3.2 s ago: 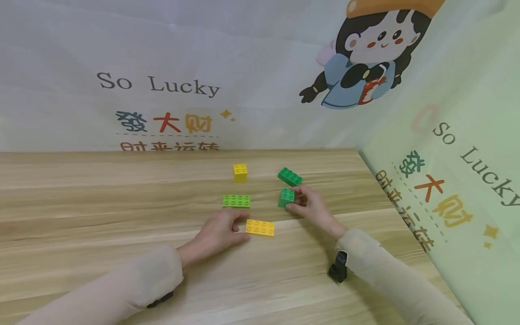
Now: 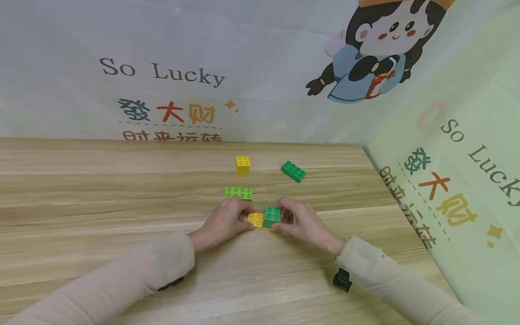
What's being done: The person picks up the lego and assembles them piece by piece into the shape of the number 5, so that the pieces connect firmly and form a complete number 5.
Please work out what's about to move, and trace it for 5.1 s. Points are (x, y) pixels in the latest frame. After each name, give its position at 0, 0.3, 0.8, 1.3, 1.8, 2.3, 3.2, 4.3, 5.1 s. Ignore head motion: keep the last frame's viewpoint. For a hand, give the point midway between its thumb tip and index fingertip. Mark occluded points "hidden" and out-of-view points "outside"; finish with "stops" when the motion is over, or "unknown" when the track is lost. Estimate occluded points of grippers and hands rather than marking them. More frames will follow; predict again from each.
long dark green brick: (293, 172) (293, 172) (293, 172) (293, 172) (294, 173) (293, 172) (294, 171) (275, 199) (270, 204)
right hand: (267, 217) (267, 216) (267, 214) (296, 177) (294, 174) (292, 174) (292, 174) (277, 201) (272, 205)

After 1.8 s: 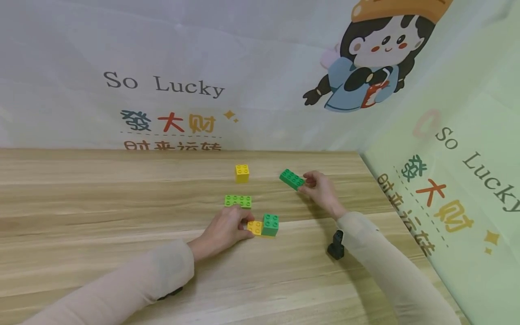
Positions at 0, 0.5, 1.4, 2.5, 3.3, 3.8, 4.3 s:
long dark green brick: (292, 180) (292, 179) (293, 178) (274, 206) (269, 211) (267, 214) (267, 216)
right hand: (293, 181) (290, 181) (290, 181) (276, 208) (271, 212) stops

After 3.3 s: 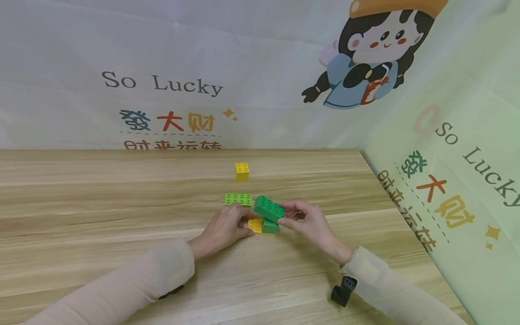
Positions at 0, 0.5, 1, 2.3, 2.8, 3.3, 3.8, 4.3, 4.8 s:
left hand: (250, 221) (249, 223) (248, 223) (248, 222) (249, 222) (235, 208) (227, 176) (231, 171) (234, 170)

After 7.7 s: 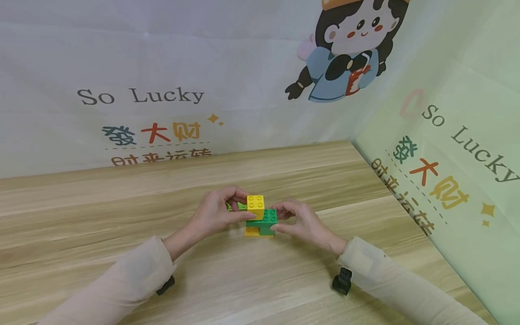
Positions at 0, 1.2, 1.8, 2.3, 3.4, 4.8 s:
right hand: (265, 216) (265, 216) (265, 217) (265, 217) (264, 217) (267, 184)

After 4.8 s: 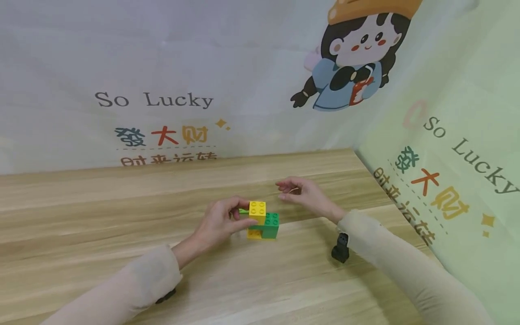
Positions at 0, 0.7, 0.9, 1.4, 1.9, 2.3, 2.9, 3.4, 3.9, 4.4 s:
lime green flat plate: (243, 211) (243, 211) (243, 211) (243, 211) (248, 201) (253, 193) (274, 184) (277, 195) (269, 207) (269, 208)
right hand: (271, 188) (244, 194) (240, 196) (236, 202) (239, 203) (250, 192) (267, 185) (274, 199) (269, 210) (267, 211)

